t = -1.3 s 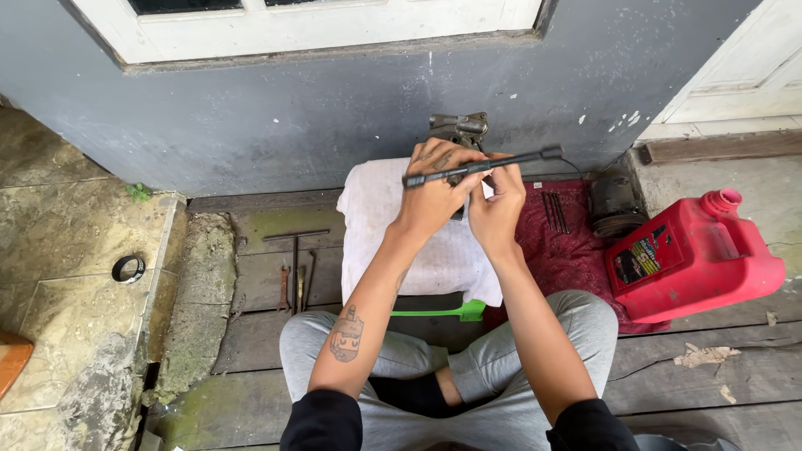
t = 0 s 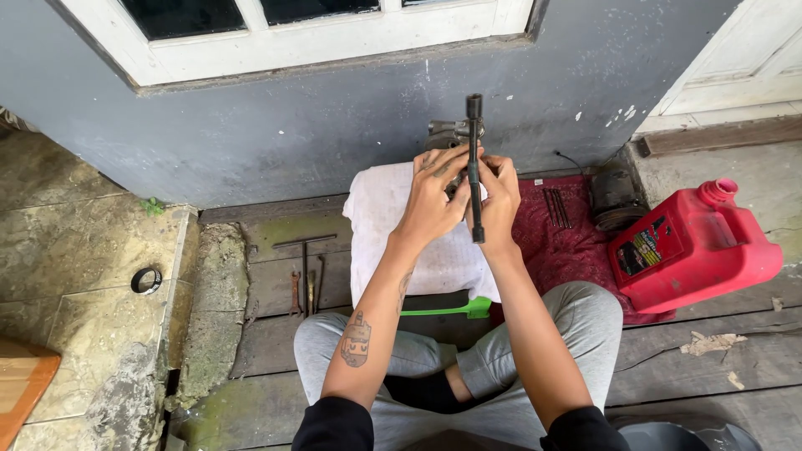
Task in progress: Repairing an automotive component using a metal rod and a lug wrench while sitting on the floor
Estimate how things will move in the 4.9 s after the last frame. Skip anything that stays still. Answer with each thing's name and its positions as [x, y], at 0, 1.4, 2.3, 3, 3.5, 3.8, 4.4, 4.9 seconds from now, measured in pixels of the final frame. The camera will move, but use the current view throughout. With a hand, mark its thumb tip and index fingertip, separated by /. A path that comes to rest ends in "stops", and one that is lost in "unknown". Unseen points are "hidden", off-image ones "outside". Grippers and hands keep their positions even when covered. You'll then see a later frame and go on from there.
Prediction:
left hand: [473, 175]/[484, 157] [480, 183]/[475, 175] [483, 182]/[479, 171] [481, 173]/[476, 172] [479, 179]/[486, 169] [477, 178]/[474, 177] [477, 182]/[480, 168] [479, 180]/[473, 175]

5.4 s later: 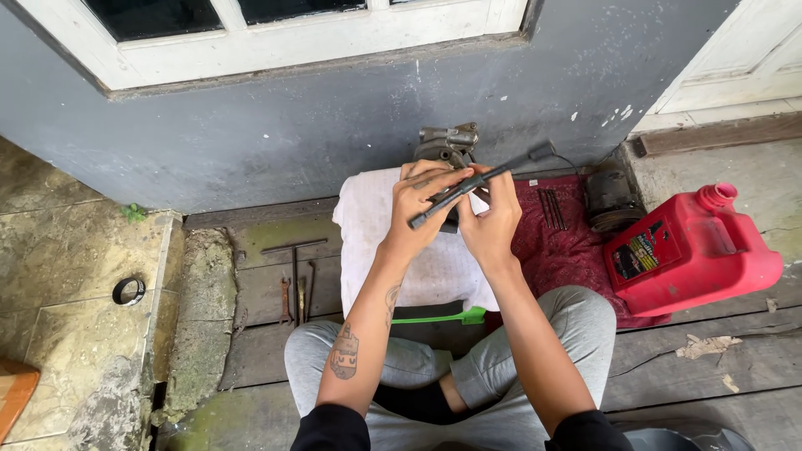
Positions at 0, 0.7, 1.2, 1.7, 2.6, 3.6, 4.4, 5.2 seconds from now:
black Y-shaped socket wrench: [474, 183] [478, 184] [471, 185] [467, 189] [460, 184] [458, 183] [464, 178] [433, 148]
left hand: [470, 187]/[472, 176] [474, 188]/[479, 173] [470, 188]/[466, 177] [469, 187]/[468, 178] [463, 174]/[465, 181] [470, 174]/[468, 179] [464, 174]/[461, 178] [458, 166]/[450, 160]
right hand: [462, 183]/[469, 170] [469, 182]/[466, 174] [462, 181]/[466, 178] [457, 186]/[461, 172] [469, 179]/[462, 174] [466, 186]/[470, 162] [464, 184]/[469, 153] [455, 180]/[480, 153]

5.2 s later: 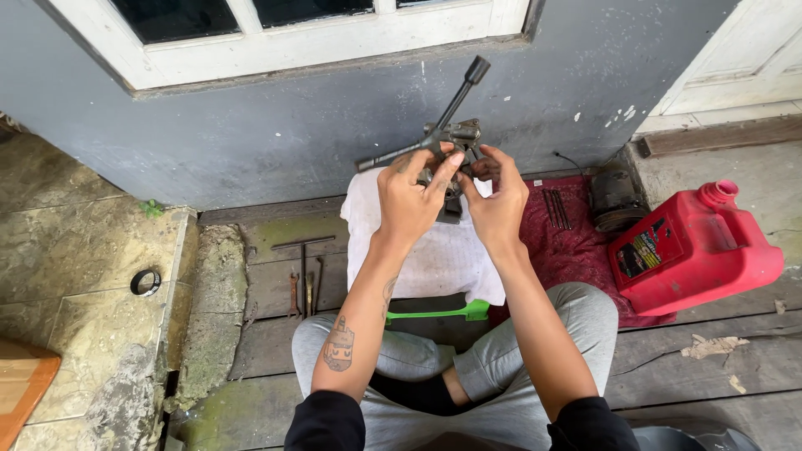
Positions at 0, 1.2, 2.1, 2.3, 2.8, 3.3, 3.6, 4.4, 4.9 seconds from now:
black Y-shaped socket wrench: [434, 139] [415, 133] [356, 214] [371, 223] [392, 231] [385, 232] stops
long dark metal bolt: hidden hidden hidden hidden [469, 167] [467, 168] [464, 161] [466, 157] [456, 155]
left hand: [460, 157]/[451, 152] [440, 157]/[438, 139] [354, 230]/[357, 226] [365, 237]/[368, 232] [385, 238]/[386, 229] [426, 200]/[428, 180] [464, 174]/[463, 156] [462, 165]/[463, 155] [446, 155]/[446, 145]
right hand: [458, 173]/[482, 147] [463, 172]/[472, 155] [472, 168]/[476, 154] [468, 172]/[468, 155] [468, 177]/[476, 155] [462, 173]/[468, 162] [464, 169]/[466, 154] [476, 176]/[471, 156] [469, 172]/[469, 161]

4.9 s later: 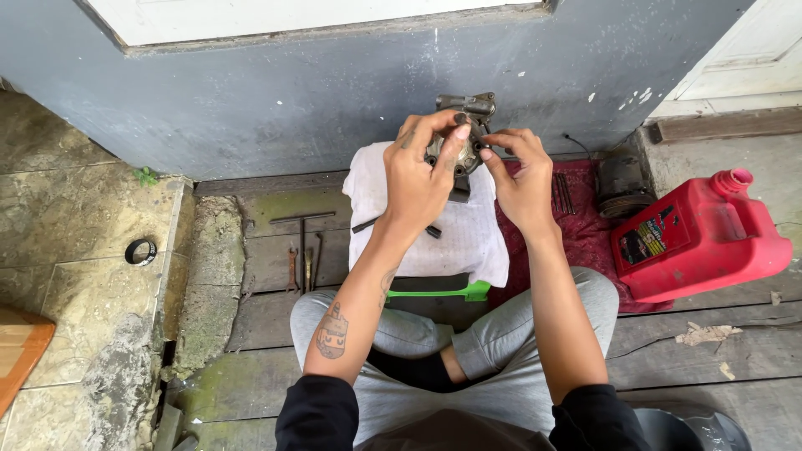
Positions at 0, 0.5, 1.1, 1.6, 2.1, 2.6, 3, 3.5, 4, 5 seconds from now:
long dark metal bolt: [471, 132] [458, 126] [457, 145] [451, 176] [450, 182] [445, 193] [443, 189] [449, 204] [471, 192] [468, 178]
left hand: [463, 130]/[464, 119] [420, 117]/[416, 98] [457, 133]/[456, 114] [452, 199]/[451, 184] [453, 200]/[452, 184] [421, 187]/[412, 171] [421, 178]/[400, 150] [445, 185]/[422, 146] [480, 195]/[455, 150] [430, 186]/[424, 165]
right hand: [482, 150]/[483, 139] [508, 146]/[501, 141] [450, 198]/[452, 182] [447, 227]/[453, 214] [457, 218]/[449, 211] [484, 209]/[486, 199] [474, 219]/[484, 209] [449, 232]/[456, 220] [451, 202]/[457, 195] [507, 183]/[511, 171]

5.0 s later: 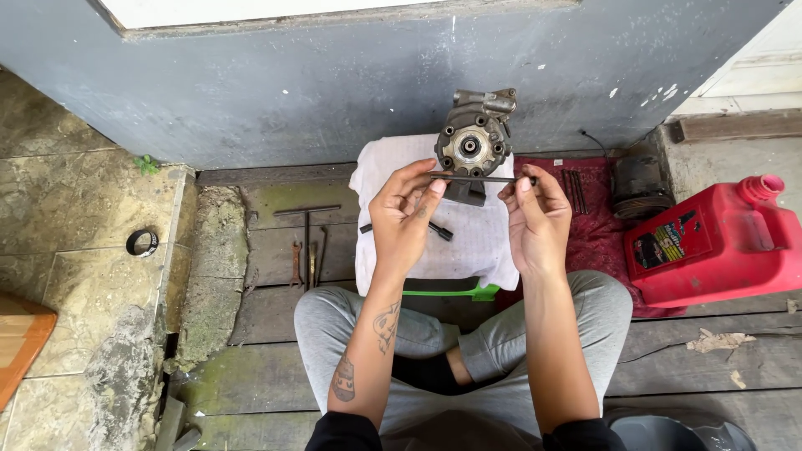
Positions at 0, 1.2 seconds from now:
left hand: [443, 186]/[437, 164] [448, 199]/[444, 190]

